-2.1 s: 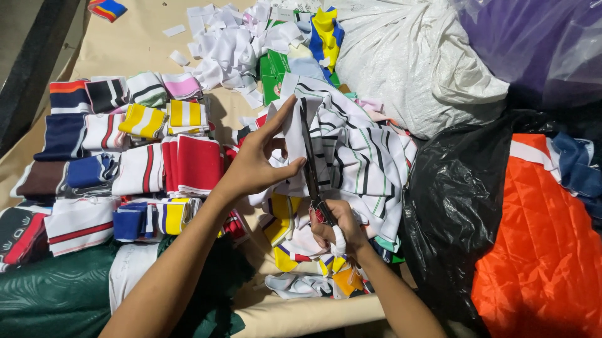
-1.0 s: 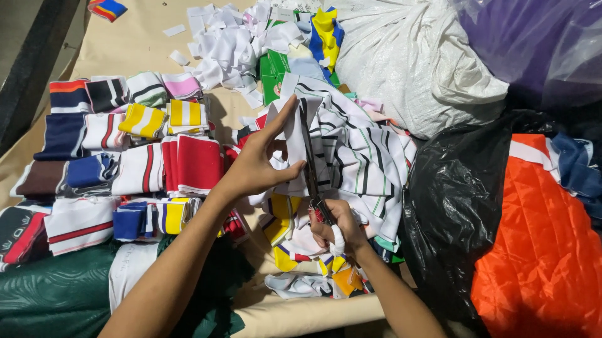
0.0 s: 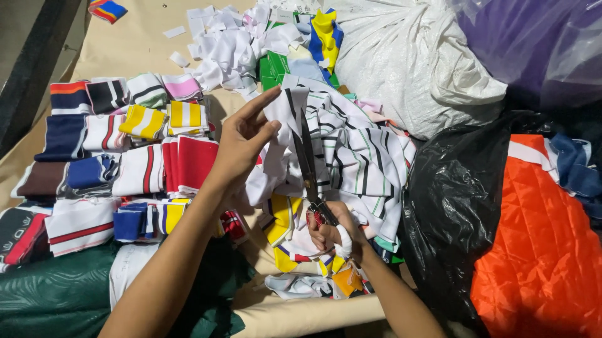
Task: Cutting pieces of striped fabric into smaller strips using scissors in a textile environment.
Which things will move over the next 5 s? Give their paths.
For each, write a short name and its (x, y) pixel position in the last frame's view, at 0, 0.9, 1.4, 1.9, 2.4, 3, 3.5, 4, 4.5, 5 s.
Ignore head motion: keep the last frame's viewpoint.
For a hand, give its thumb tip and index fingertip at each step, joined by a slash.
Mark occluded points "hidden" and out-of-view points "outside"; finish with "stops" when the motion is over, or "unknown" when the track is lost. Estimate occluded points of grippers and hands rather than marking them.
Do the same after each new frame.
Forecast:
left hand: (277, 124)/(274, 88) (295, 138)/(284, 89) (301, 153)/(292, 100) (299, 156)/(290, 99) (299, 155)/(289, 94) (300, 158)/(290, 98) (300, 161)/(288, 94) (301, 161)/(290, 92) (300, 162)/(289, 94) (296, 141)/(290, 93)
right hand: (315, 229)/(312, 229) (315, 233)/(308, 230) (312, 236)/(309, 232) (311, 235)/(307, 230) (310, 231)/(310, 229) (306, 228)/(313, 235) (306, 230)/(310, 229) (304, 227)/(312, 234) stops

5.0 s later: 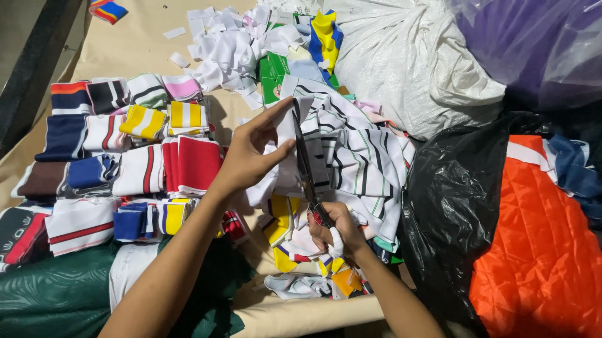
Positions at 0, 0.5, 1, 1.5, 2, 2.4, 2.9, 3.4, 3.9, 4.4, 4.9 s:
left hand: (295, 141)/(290, 94) (298, 154)/(291, 96) (301, 163)/(286, 96) (300, 162)/(287, 92) (301, 163)/(289, 92) (300, 164)/(291, 91) (302, 150)/(293, 95) (294, 136)/(287, 96) (294, 145)/(291, 89) (294, 156)/(293, 95) (294, 158)/(292, 94)
right hand: (303, 225)/(312, 233) (309, 235)/(309, 231) (308, 232)/(309, 231) (308, 232)/(309, 231) (304, 228)/(311, 234) (307, 232)/(311, 231) (308, 230)/(310, 228) (314, 232)/(311, 229) (307, 239)/(309, 236) (308, 237)/(309, 235) (310, 234)/(310, 231)

